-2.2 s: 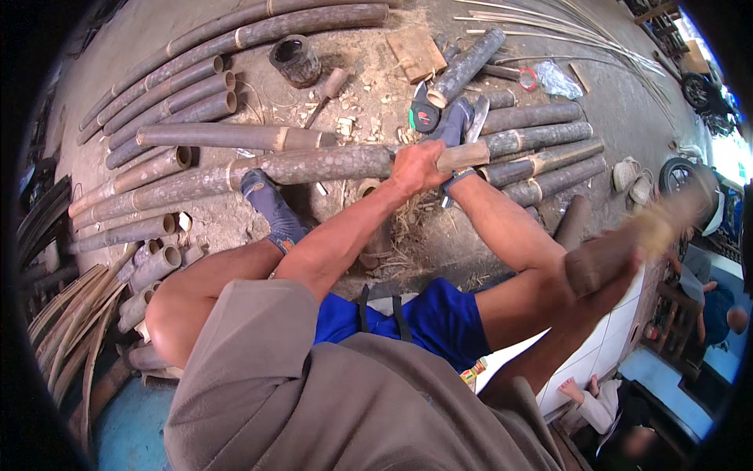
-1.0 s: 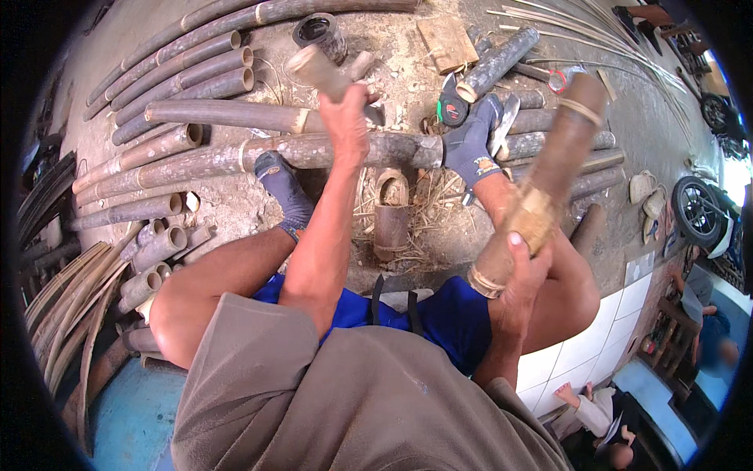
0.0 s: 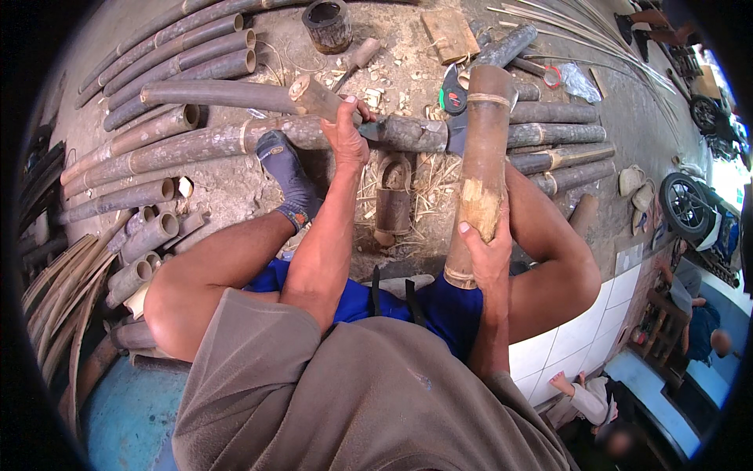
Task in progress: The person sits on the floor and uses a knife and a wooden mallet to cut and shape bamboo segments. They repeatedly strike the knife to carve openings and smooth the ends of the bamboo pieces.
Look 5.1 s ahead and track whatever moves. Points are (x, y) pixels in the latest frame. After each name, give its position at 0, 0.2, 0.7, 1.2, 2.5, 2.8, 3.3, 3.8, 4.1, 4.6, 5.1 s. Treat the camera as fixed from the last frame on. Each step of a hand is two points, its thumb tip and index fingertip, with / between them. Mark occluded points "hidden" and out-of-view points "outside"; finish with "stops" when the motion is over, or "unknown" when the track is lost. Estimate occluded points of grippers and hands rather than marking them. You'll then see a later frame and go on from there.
wooden-handled chisel: (331, 108) (330, 107) (337, 109) hidden hidden (352, 116) (371, 112) (394, 108) (382, 74) outside (466, 95)
thick bamboo mallet with frayed middle: (481, 179) (477, 178) (472, 179) (308, 100) (73, 78) (88, 70) (104, 71) (497, 81) (547, 150) (551, 164) (561, 184)
left hand: (351, 99)/(350, 102) (351, 99)/(350, 101) (364, 104)/(359, 104) (370, 106)/(356, 95) (365, 115)/(363, 106) (372, 114)/(373, 104) (362, 113)/(355, 98) (419, 111)/(410, 106) (407, 66)/(406, 75) outside (474, 103)/(465, 79)
right hand: (465, 224)/(497, 185) (463, 224)/(495, 184) (458, 223)/(493, 180) (391, 134)/(329, 50) (181, 124)/(122, 40) (166, 103)/(97, 38) (210, 109)/(125, 34) (499, 142)/(533, 72) (527, 201)/(569, 159) (537, 205)/(551, 186) (528, 228)/(543, 201)

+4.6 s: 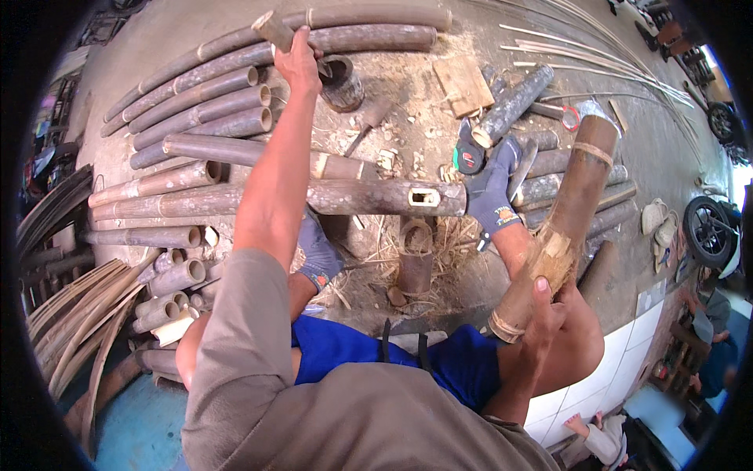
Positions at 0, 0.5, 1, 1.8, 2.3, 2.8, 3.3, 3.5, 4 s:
wooden-handled chisel: (288, 40) (474, 161) (489, 212) (481, 206) (481, 204) (351, 145) (376, 167) (369, 177) hidden
thick bamboo mallet with frayed middle: (560, 233) (568, 257) (551, 271) (550, 265) (546, 263) (514, 242) (444, 182) (391, 174) (364, 187)
left hand: (303, 28)/(302, 35) (483, 170)/(474, 144) (496, 225)/(490, 206) (485, 218)/(479, 201) (482, 216)/(478, 196) (374, 136)/(367, 134) (395, 161)/(391, 159) (390, 163)/(385, 154) (384, 167)/(373, 151)
right hand: (541, 281)/(561, 253) (526, 309)/(551, 270) (509, 319)/(547, 288) (536, 287)/(546, 274) (531, 286)/(541, 271) (498, 272)/(517, 241) (449, 243)/(467, 165) (439, 219)/(396, 150) (389, 208)/(322, 159)

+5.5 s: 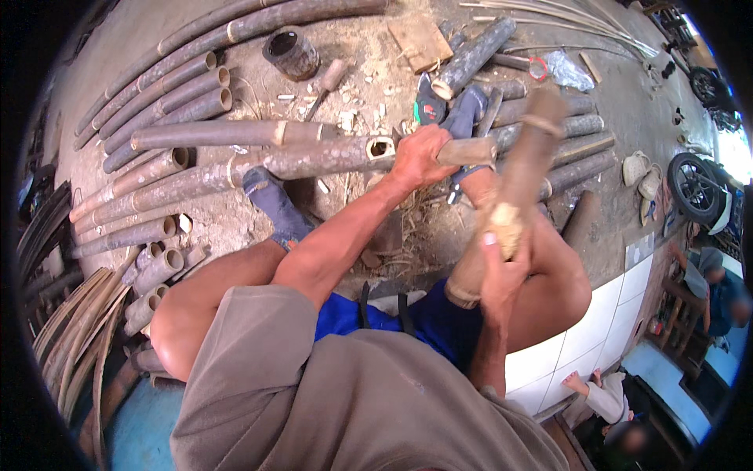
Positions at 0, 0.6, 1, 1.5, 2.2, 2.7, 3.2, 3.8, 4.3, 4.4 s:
wooden-handled chisel: (447, 152) (441, 151) (342, 69) (321, 134) (324, 149) (324, 143) (478, 158) (457, 141) (457, 144) (452, 146)
thick bamboo mallet with frayed middle: (512, 200) (512, 199) (500, 194) (403, 148) (280, 135) (287, 102) (553, 216) (571, 204) (577, 185) (512, 181)
left hand: (456, 159)/(449, 141) (450, 159)/(441, 142) (372, 74)/(345, 66) (337, 121)/(336, 126) (341, 133)/(342, 134) (345, 137)/(348, 138) (482, 173)/(468, 145) (469, 155)/(452, 142) (473, 163)/(450, 146) (471, 166)/(449, 149)
right hand: (490, 233)/(517, 215) (496, 227)/(509, 207) (487, 218)/(503, 192) (399, 198)/(436, 123) (292, 151)/(249, 108) (340, 153)/(313, 66) (542, 248)/(561, 229) (560, 241)/(567, 222) (554, 203)/(570, 185) (514, 216)/(535, 192)

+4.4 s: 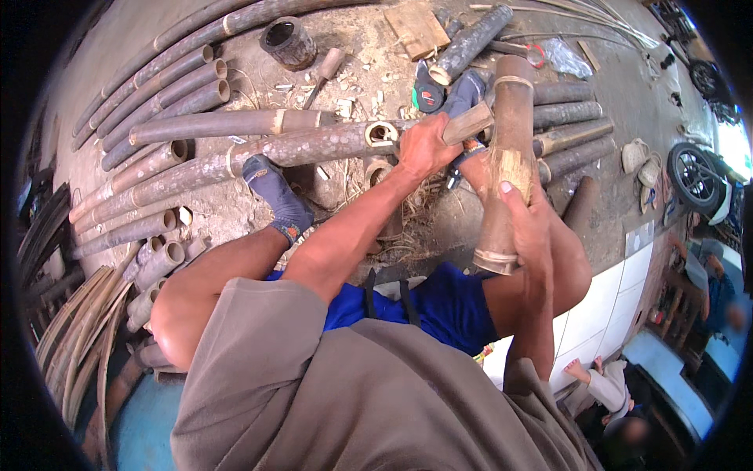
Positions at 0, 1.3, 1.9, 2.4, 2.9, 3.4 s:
wooden-handled chisel: (449, 132) (315, 122) (321, 139) (352, 131) (448, 169) (438, 183)
thick bamboo mallet with frayed middle: (509, 165) (408, 113) (234, 95) (396, 78) (536, 179) (480, 222)
left hand: (469, 151)/(446, 135) (327, 108)/(333, 115) (333, 127)/(341, 127) (382, 128)/(383, 127) (461, 186)/(446, 158) (451, 202)/(434, 181)
right hand: (513, 199)/(534, 176) (406, 150)/(433, 84) (296, 140)/(232, 85) (429, 123)/(409, 49) (547, 232)/(567, 218) (526, 256)/(527, 254)

